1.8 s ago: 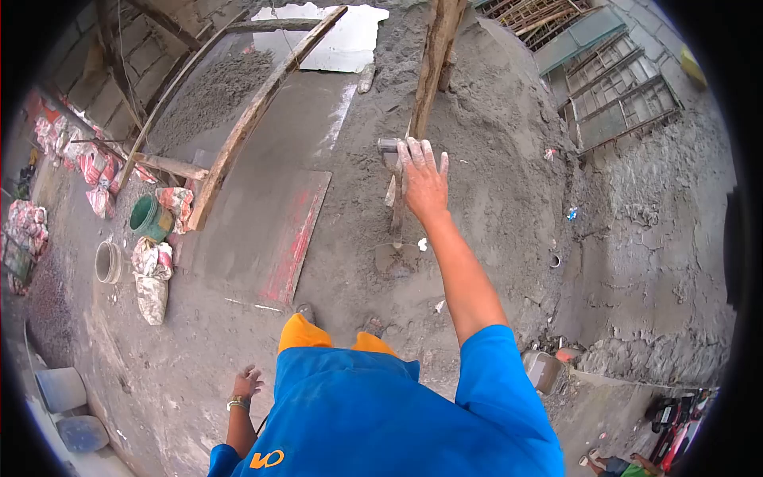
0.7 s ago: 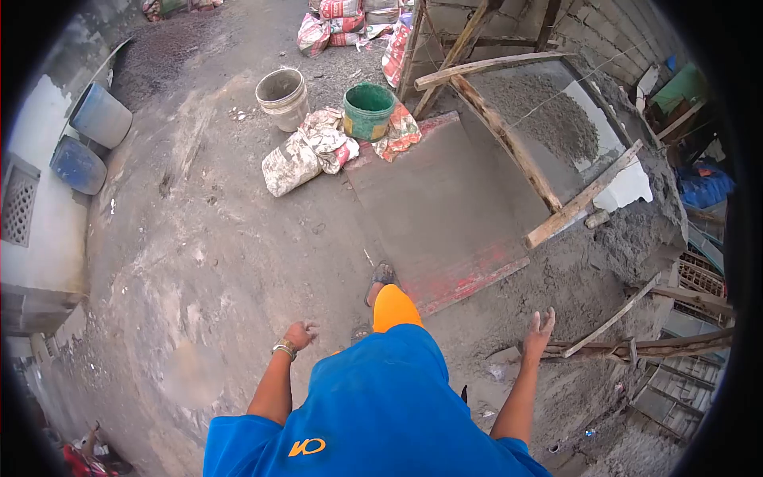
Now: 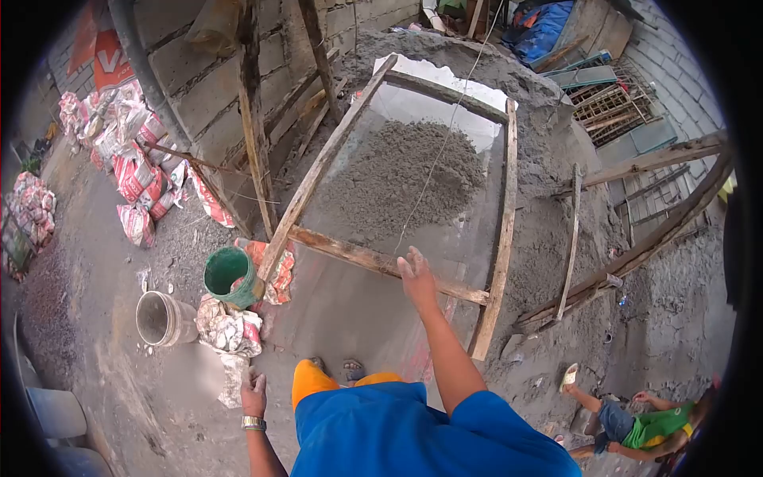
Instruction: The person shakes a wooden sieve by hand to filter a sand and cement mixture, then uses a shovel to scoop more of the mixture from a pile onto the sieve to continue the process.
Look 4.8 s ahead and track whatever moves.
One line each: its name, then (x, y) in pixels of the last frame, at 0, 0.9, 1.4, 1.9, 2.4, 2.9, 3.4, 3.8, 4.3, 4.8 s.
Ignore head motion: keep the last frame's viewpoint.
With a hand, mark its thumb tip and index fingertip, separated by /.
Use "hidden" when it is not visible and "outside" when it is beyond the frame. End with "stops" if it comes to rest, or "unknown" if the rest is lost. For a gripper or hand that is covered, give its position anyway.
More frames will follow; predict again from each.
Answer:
wooden-framed mesh sieve: (403, 185) (413, 177) (428, 176) (432, 197) (422, 195) (393, 188) (388, 170) (380, 171) (385, 194) (404, 196)
thin metal wire: (436, 161) (448, 124) (449, 132) (463, 163) (504, 199) (318, 58) outside outside outside outside
left hand: (263, 375)/(256, 365) (298, 229)/(309, 250) (339, 249)/(343, 272) (326, 256)/(333, 279) (287, 267)/(297, 287) (269, 251)/(279, 266) (248, 247)/(254, 259) (244, 248)/(250, 259) (248, 239)/(254, 253) (255, 259)/(260, 276)
right hand: (404, 257)/(417, 245) (404, 223)/(411, 226) (411, 239)/(417, 240) (437, 261)/(437, 262) (421, 255)/(422, 260) (278, 40)/(282, 39) outside outside outside (425, 239)/(444, 235)

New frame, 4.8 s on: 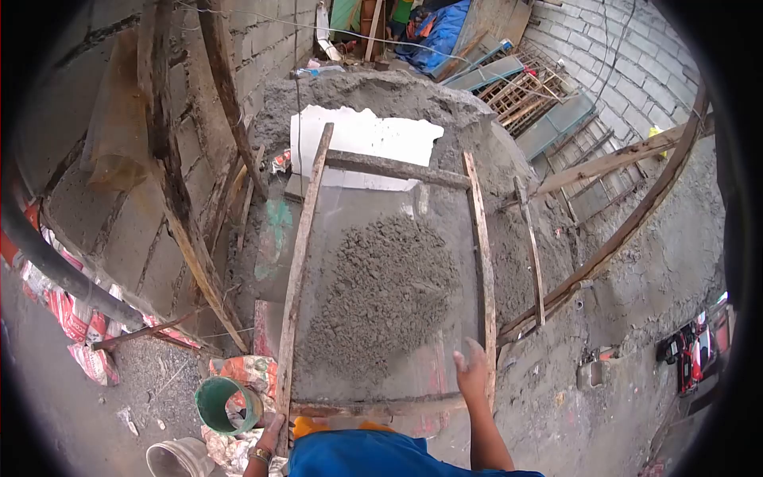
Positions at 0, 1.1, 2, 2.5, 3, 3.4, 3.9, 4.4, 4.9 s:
wooden-framed mesh sieve: (387, 286) (397, 309) (419, 291) (390, 333) (445, 298) (387, 339) (459, 290) (387, 335) (450, 300)
left hand: (279, 415)/(290, 426) (283, 436)/(297, 449) (302, 390)/(312, 408) (290, 473)/outside (301, 371)/(309, 391) outside (308, 353)/(314, 376) outside (306, 374)/(315, 396)
right hand: (456, 351)/(469, 339) (502, 402)/(492, 411) (508, 373)/(508, 380) (491, 438)/(494, 433) (533, 333)/(535, 342) (487, 447)/(491, 441) (534, 331)/(536, 341) (487, 441)/(489, 435) (530, 342)/(533, 349)

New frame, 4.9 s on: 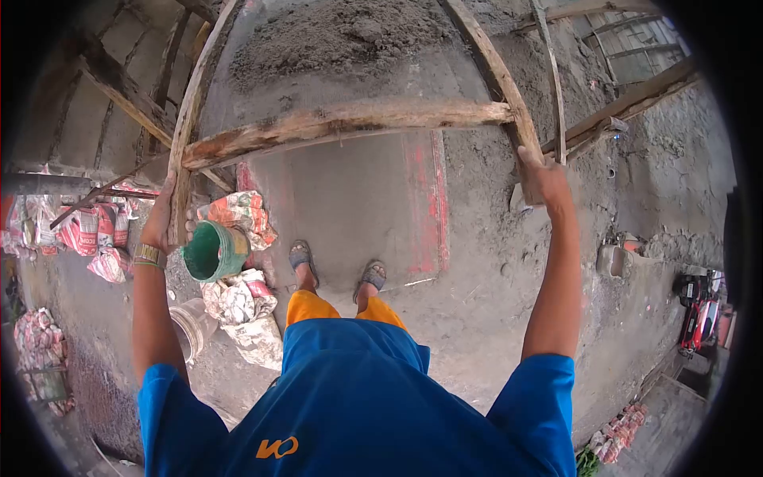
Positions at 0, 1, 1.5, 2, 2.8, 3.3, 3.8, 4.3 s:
wooden-framed mesh sieve: (343, 42) (351, 101) (342, 46) (342, 133) (345, 130) (350, 49) (345, 140) (359, 70)
left hand: (171, 167)/(190, 195) (216, 268)/(234, 283) (201, 184)/(217, 209) (234, 320)/(250, 328) (231, 304)/(249, 316) (194, 169)/(206, 197) (240, 327)/(256, 333) (196, 204)/(213, 230)
right hand: (522, 146)/(532, 166) (487, 262)/(494, 262) (497, 172)/(509, 186) (470, 298)/(474, 293) (475, 285)/(478, 283) (517, 152)/(527, 173) (470, 298)/(476, 292) (514, 187)/(527, 205)

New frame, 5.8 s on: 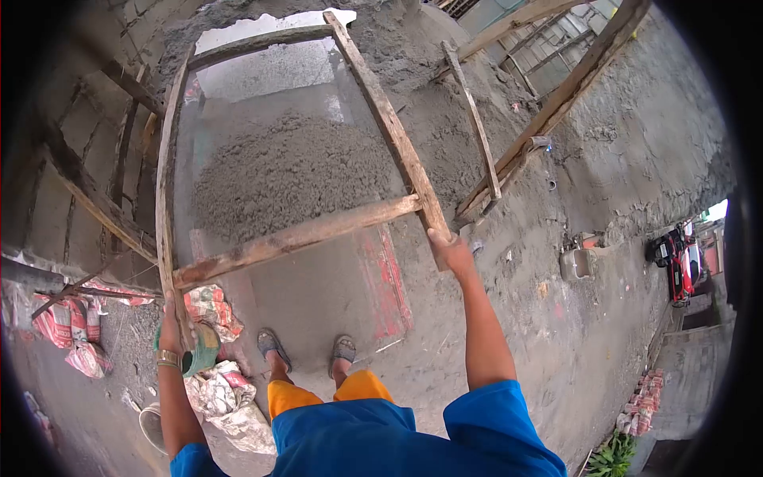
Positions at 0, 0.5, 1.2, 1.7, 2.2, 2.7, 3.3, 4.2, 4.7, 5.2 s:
wooden-framed mesh sieve: (284, 141) (285, 218) (247, 179) (246, 181) (266, 210) (260, 126) (283, 213) (280, 206) (272, 163) (273, 164)
left hand: (166, 290)/(186, 312) (211, 403)/(228, 412) (180, 330)/(187, 344) (179, 328)/(194, 341) (207, 391)/(224, 401) (154, 264)/(168, 290) (208, 386)/(228, 396) (202, 375)/(220, 386) (173, 327)/(192, 346) (186, 321)/(203, 336)
right hand: (431, 229)/(450, 241) (435, 351)/(440, 346) (427, 283)/(427, 285) (419, 260)/(424, 270) (429, 332)/(426, 328) (430, 209)/(445, 222) (431, 332)/(434, 328) (425, 320)/(430, 319) (429, 285)/(441, 284) (417, 279)/(432, 285)

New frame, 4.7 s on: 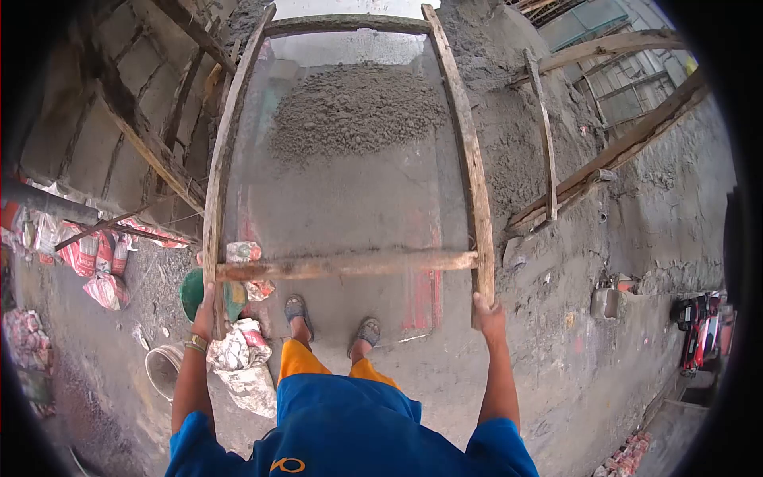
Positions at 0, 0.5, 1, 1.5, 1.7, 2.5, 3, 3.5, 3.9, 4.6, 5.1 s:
wooden-framed mesh sieve: (348, 137) (346, 138) (345, 177) (345, 101) (355, 109) (351, 86) (345, 196) (350, 112) (342, 192) (343, 178) (350, 100)
left hand: (209, 282)/(224, 304) (223, 278)/(237, 295) (213, 328)/(229, 344) (205, 218)/(218, 246) (197, 230)/(211, 260) (201, 203)/(214, 233) (228, 362)/(245, 371) (192, 232)/(206, 261) (231, 360)/(247, 370) (215, 338)/(231, 354) (213, 223)/(225, 248)
right hand: (476, 294)/(487, 295) (464, 284)/(476, 293) (463, 339)/(469, 337) (487, 219)/(498, 234) (497, 233)/(510, 246) (501, 201)/(508, 222) (459, 354)/(460, 351) (498, 241)/(508, 254) (458, 347)/(461, 343) (462, 349)/(466, 345) (488, 228)/(498, 249)

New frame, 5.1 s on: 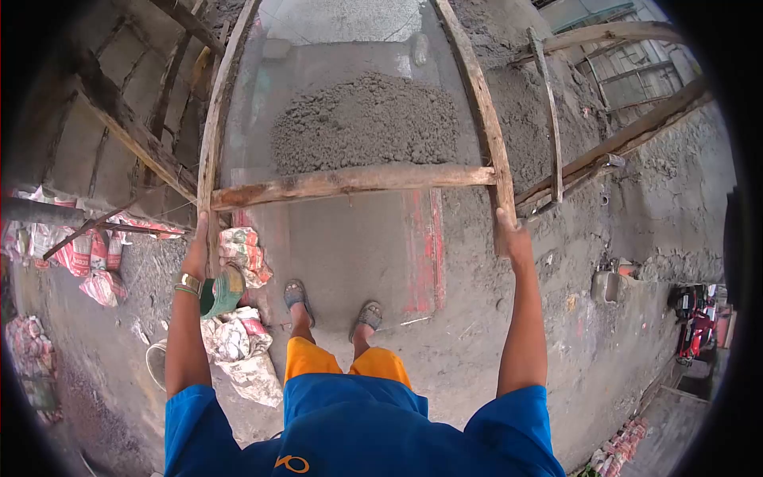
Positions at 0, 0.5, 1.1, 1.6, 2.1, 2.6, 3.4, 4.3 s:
wooden-framed mesh sieve: (351, 74) (342, 177) (351, 52) (346, 166) (392, 89) (357, 133) (343, 165) (341, 172)
left hand: (203, 214)/(218, 240) (226, 367)/(242, 373) (181, 195)/(193, 226) (236, 349)/(248, 354) (189, 233)/(206, 252) (228, 288)/(247, 304) (227, 345)/(242, 355) (234, 363)/(245, 368)
right hand: (499, 212)/(508, 233) (465, 351)/(469, 347) (513, 204)/(518, 227) (453, 340)/(459, 333) (504, 238)/(514, 247) (468, 276)/(480, 277) (456, 338)/(462, 336) (456, 346)/(462, 341)

